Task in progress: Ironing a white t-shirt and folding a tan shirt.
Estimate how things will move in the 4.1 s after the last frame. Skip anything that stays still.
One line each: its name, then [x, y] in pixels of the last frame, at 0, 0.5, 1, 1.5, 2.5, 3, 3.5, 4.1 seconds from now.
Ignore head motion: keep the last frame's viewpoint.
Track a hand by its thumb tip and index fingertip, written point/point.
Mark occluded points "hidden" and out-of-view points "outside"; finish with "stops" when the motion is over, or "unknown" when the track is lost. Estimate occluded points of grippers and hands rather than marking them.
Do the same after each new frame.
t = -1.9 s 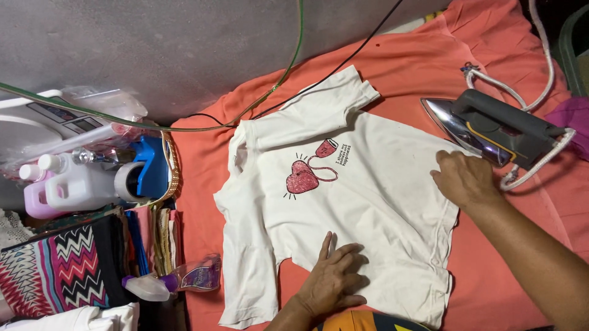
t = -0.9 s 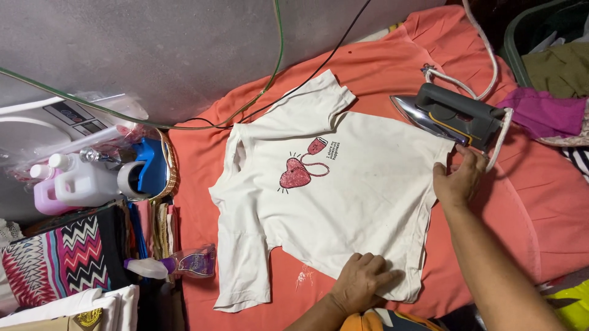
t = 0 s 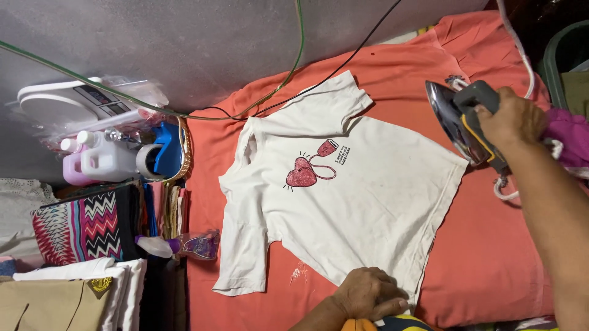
gray and chrome clothes iron: [469, 126] [419, 207] [445, 165] [427, 150] [410, 235] [399, 270] [374, 244] [341, 241]
left hand: [402, 305]/[400, 301] [349, 248]/[337, 219] [351, 247]/[334, 219] [351, 246]/[327, 216] [325, 288]/[316, 267] [346, 328]/[320, 265] [283, 242]/[276, 230] [276, 243]/[275, 237]
right hand: [478, 110]/[500, 103] [393, 207]/[417, 191] [421, 150]/[451, 143] [401, 137]/[429, 132] [386, 226]/[418, 225] [375, 287]/[396, 266] [346, 254]/[366, 235] [314, 239]/[338, 230]

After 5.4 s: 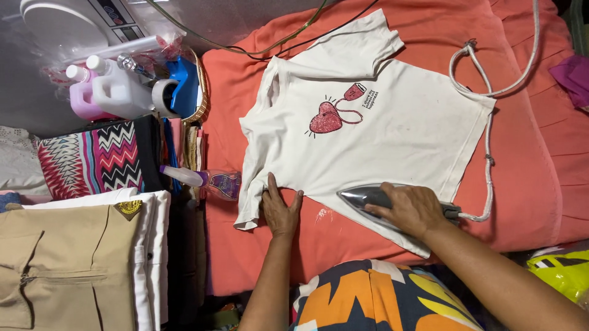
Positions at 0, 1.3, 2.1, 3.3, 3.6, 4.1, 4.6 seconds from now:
gray and chrome clothes iron: [394, 206] [402, 210] [419, 189] [419, 115] [417, 118] [475, 102] [457, 89]
left hand: [302, 193]/[268, 174] [299, 203]/[285, 179] [336, 192]/[322, 154] [327, 138]/[312, 116] stops
right hand: [366, 209]/[386, 195] [381, 202]/[409, 202] [395, 186]/[418, 174] [399, 104]/[423, 101] [396, 107]/[420, 109] [461, 86]/[491, 87] [440, 76]/[466, 62]

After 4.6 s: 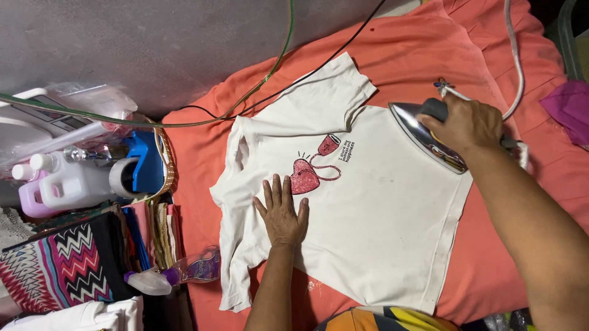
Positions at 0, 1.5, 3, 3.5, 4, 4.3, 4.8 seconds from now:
gray and chrome clothes iron: [439, 134] [416, 183] [357, 271] [325, 258] [348, 275] [384, 284] [430, 265]
left hand: [306, 199]/[286, 176] [324, 252]/[307, 224] [271, 270]/[269, 240] [257, 274]/[251, 247] [280, 259]/[271, 242] [292, 257]/[284, 231] [334, 250]/[316, 224]
right hand: [419, 123]/[445, 103] [404, 162]/[428, 162] [329, 284]/[346, 262] [292, 271]/[307, 248] [322, 276]/[343, 260] [362, 280]/[387, 271] [410, 259]/[440, 254]

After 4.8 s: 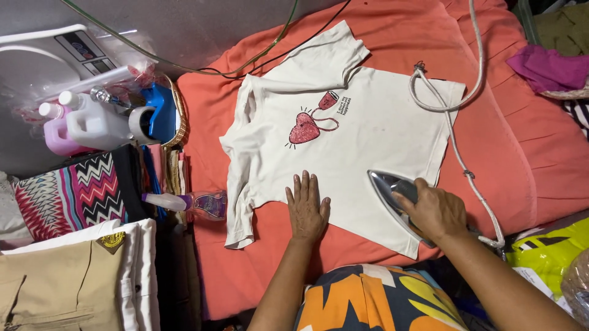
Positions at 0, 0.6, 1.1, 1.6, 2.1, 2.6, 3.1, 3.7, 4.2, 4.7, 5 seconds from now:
gray and chrome clothes iron: [410, 203] [414, 177] [403, 155] [393, 117] [399, 117] [436, 116] [392, 117] [362, 102] [360, 116] [367, 151] [356, 180]
left hand: [327, 198]/[312, 175] [327, 199]/[311, 176] [328, 200]/[311, 175] [328, 187]/[310, 162] [328, 186]/[310, 161] [326, 181]/[309, 161] [326, 181]/[309, 161] [324, 183]/[308, 161] [325, 184]/[300, 164] [299, 200]/[295, 172] [273, 190]/[267, 182]
right hand: [394, 197]/[420, 195] [391, 178]/[412, 162] [381, 158]/[397, 143] [373, 109]/[392, 96] [380, 109]/[401, 95] [417, 114]/[431, 93] [372, 126]/[381, 104] [335, 105]/[345, 88] [333, 120]/[346, 107] [341, 154]/[356, 138] [329, 188]/[341, 168]

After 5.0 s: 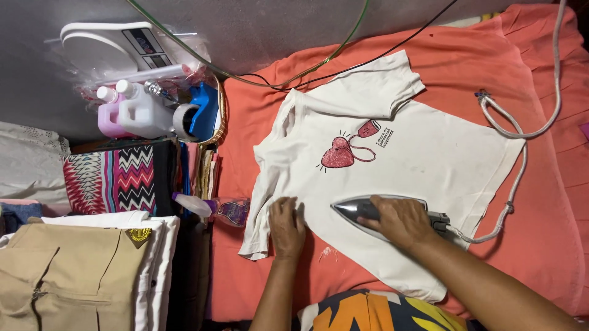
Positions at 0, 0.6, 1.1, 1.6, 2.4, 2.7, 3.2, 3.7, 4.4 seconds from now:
white t-shirt with heart print: [372, 169] [374, 166] [374, 169] [374, 167] [374, 168] [383, 206] [385, 206] [386, 195] [385, 195]
gray and chrome clothes iron: [387, 216] [367, 216] [432, 208] [483, 109] [507, 89] stops
left hand: [299, 208]/[294, 199] [259, 178]/[247, 161] [352, 208]/[345, 184] [352, 209]/[342, 185] [364, 245]/[364, 240] [382, 269]/[374, 265] [340, 154]/[343, 137] [343, 137]/[339, 126] [352, 119]/[349, 118]
right hand: [358, 222]/[374, 203] [338, 223]/[354, 208] [409, 206]/[437, 195] [461, 96]/[489, 79] [435, 127]/[438, 120] [469, 188]/[447, 189] [441, 127]/[452, 127] [449, 98]/[459, 84] [462, 86]/[468, 72]

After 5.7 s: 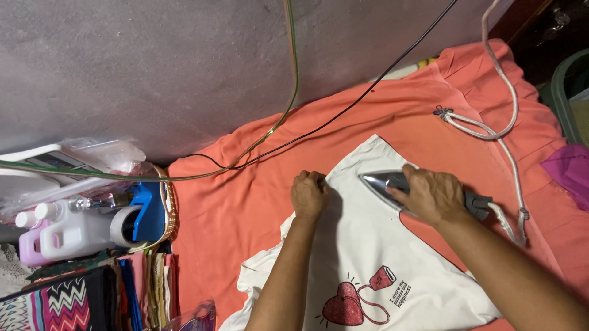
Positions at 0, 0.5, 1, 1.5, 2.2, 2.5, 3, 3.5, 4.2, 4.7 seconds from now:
gray and chrome clothes iron: [417, 194] [460, 199] [430, 175] [409, 151] [396, 157] [391, 157] [381, 158] [375, 166] [403, 201] [371, 195]
left hand: [322, 185]/[321, 179] [344, 145]/[339, 149] [351, 140]/[347, 143] [330, 147]/[331, 125] [326, 174]/[317, 176] [324, 173]/[315, 175] [309, 184]/[301, 181] [310, 198]/[303, 198] [306, 197]/[301, 198] [299, 194]/[295, 193]
right hand: [390, 191]/[412, 179] [435, 189]/[464, 185] [403, 173]/[424, 160] [382, 148]/[403, 134] [373, 168]/[384, 149] [368, 172]/[375, 152] [355, 173]/[365, 154] [351, 186]/[354, 164] [374, 209]/[392, 193] [344, 206]/[356, 187]

